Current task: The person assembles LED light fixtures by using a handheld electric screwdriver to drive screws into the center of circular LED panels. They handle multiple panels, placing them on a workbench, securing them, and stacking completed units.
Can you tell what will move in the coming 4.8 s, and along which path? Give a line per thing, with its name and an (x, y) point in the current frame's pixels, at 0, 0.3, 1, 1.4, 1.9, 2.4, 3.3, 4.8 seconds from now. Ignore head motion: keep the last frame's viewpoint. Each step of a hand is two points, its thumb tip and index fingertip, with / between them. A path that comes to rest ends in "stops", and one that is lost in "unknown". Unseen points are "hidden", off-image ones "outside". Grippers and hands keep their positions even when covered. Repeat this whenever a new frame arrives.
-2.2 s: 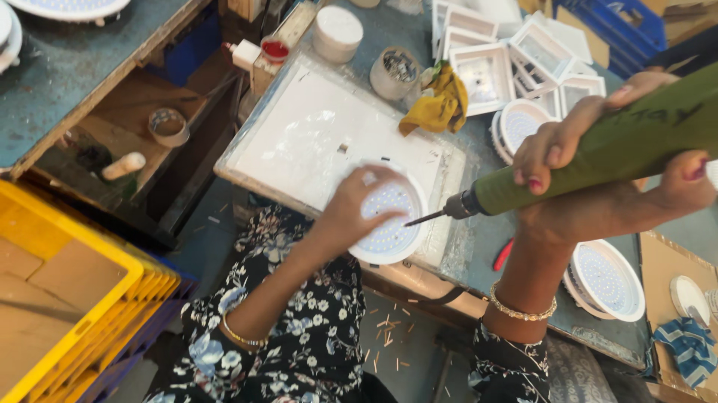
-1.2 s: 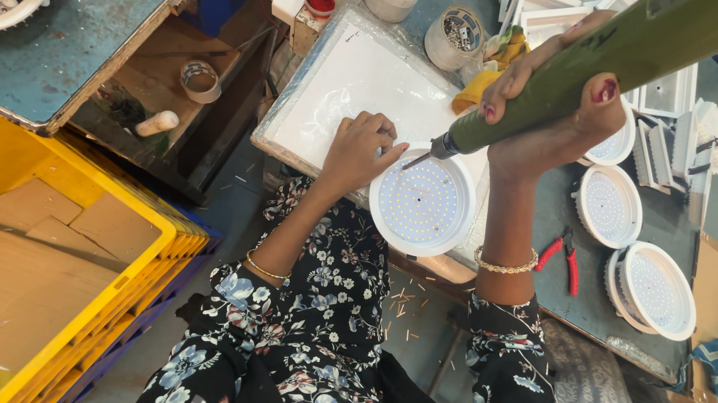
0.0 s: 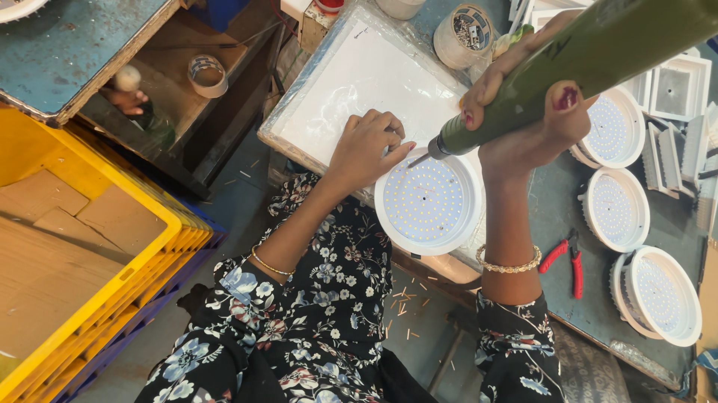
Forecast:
green electric screwdriver: (567, 69) (586, 70) (643, 71) (713, 124) (688, 173) (658, 162) (685, 159) (573, 211)
left hand: (412, 150)/(391, 159) (412, 150)/(392, 158) (394, 138)/(393, 130) (430, 179)/(435, 152) (464, 229)/(464, 214) (440, 220)/(438, 206) (436, 213)/(448, 186) (391, 171)/(380, 187)
right hand: (570, 86)/(534, 52) (631, 77)/(571, 44) (689, 55)/(670, 39) outside outside/(703, 165) outside/(678, 154) outside/(661, 153) (540, 246)/(520, 181)

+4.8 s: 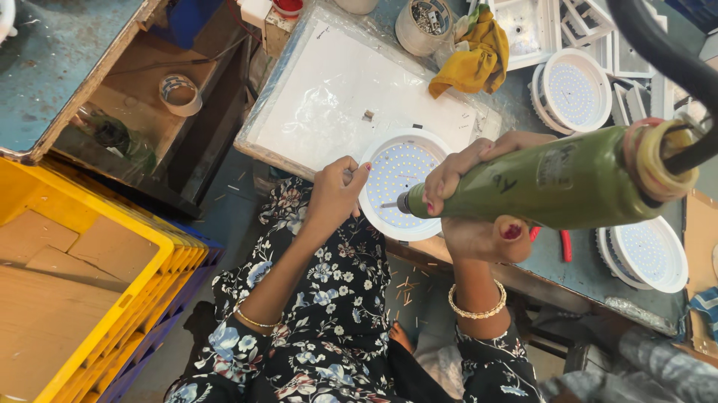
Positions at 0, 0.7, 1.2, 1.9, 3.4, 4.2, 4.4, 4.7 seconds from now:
green electric screwdriver: (538, 185) (625, 171) (618, 183) (649, 116) (576, 65) (523, 75) (506, 75) (565, 70)
round white LED panel: (406, 185) (407, 189) (408, 189) (404, 186) (404, 188) (405, 199) stops
left hand: (369, 167)/(362, 185) (385, 154)/(363, 160) (386, 154)/(364, 163) (382, 150)/(363, 160) (380, 147)/(360, 160) (374, 156)/(359, 158) (377, 167)/(364, 163) (376, 172)/(365, 164)
right hand: (512, 222)/(489, 162) (634, 195)/(586, 151) (624, 208)/(584, 165) (660, 133)/(626, 83) (590, 77)/(555, 34) (531, 101)/(507, 44) (521, 93)/(495, 54) (624, 64)/(555, 55)

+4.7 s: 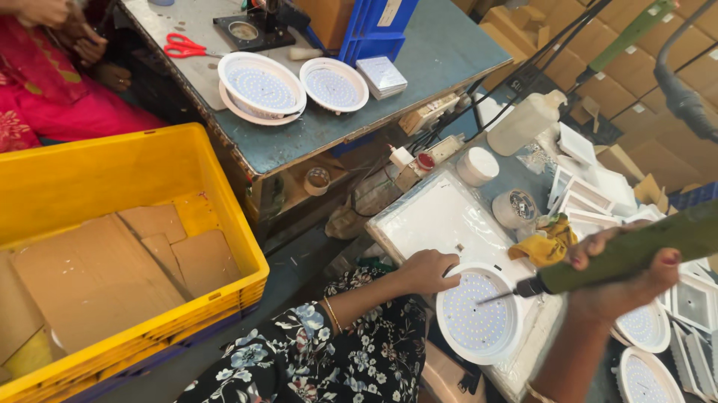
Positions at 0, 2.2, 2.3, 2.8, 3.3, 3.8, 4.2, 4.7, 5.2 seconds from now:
green electric screwdriver: (628, 253) (673, 215) stops
round white LED panel: (648, 381) (648, 381) (648, 381) (684, 378) (681, 384) (484, 300) (482, 295) (472, 304) (473, 301)
left hand: (459, 280)/(451, 271) (316, 189)/(304, 178) unknown
right hand: (672, 264)/(623, 244) (692, 282)/(707, 275) (667, 308)/(690, 297) (647, 390)/(656, 384) outside (474, 348)/(483, 334) (512, 312)/(516, 302) (503, 311)/(503, 300) (505, 312)/(505, 300)

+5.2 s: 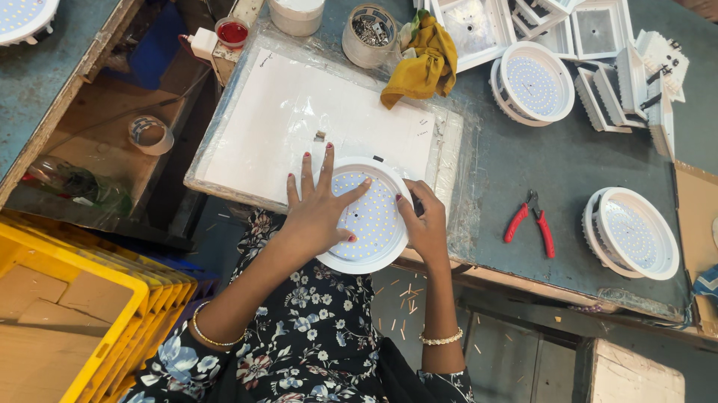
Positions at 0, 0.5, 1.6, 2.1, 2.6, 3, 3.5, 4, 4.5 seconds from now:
left hand: (350, 244)/(371, 185) (347, 242)/(373, 186) (346, 244)/(373, 187) (308, 173)/(307, 142) (271, 181)/(271, 156) (278, 186)/(280, 162) (284, 184)/(286, 161) (287, 176)/(290, 158) (370, 123)/(365, 95)
right hand: (400, 200)/(396, 185) (400, 200)/(398, 186) (401, 202)/(399, 189) (431, 145)/(429, 141) (425, 95)/(424, 84) (444, 114)/(440, 107) (437, 126)/(443, 122) (432, 122)/(439, 120) (358, 105)/(363, 100)

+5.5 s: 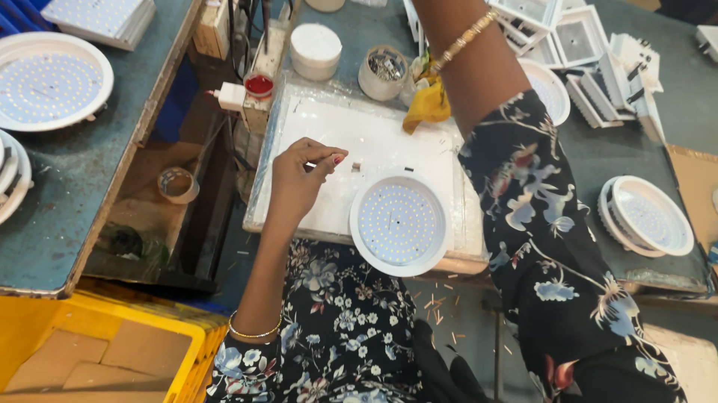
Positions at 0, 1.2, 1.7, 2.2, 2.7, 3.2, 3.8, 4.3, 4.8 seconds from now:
left hand: (341, 158)/(344, 150) (436, 241)/(442, 235) (443, 243)/(448, 232) (429, 232)/(420, 190) (417, 247)/(412, 200) (418, 247)/(412, 199) (417, 246)/(410, 199) (419, 249)/(412, 202) (430, 239)/(425, 205)
right hand: (422, 15)/(425, 34) outside/(576, 151) (708, 142)/(573, 146) (661, 135)/(548, 109) (605, 131)/(525, 102) (591, 140)/(520, 109) (609, 130)/(527, 98) unknown

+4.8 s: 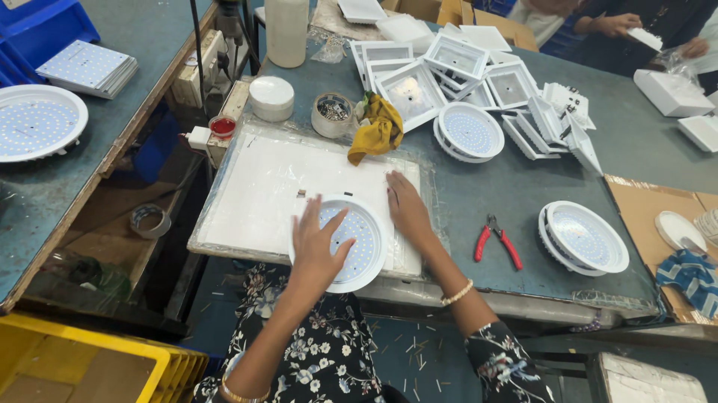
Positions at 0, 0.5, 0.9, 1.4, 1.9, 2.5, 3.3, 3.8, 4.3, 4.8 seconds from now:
left hand: (356, 247)/(351, 216) (400, 276)/(415, 281) (396, 276)/(411, 278) (408, 229)/(411, 239) (364, 83)/(363, 82) (309, 132)/(313, 131) (323, 143)/(323, 135) (324, 108)/(323, 109) (326, 139)/(326, 141) (272, 188)/(279, 186)
right hand: (390, 193)/(389, 178) (399, 246)/(393, 231) (427, 276)/(424, 265) (455, 234)/(452, 231) (465, 228)/(461, 225) (463, 227)/(460, 224) (465, 232)/(462, 230) (467, 236)/(464, 234) (467, 235)/(463, 232) (452, 236)/(448, 232)

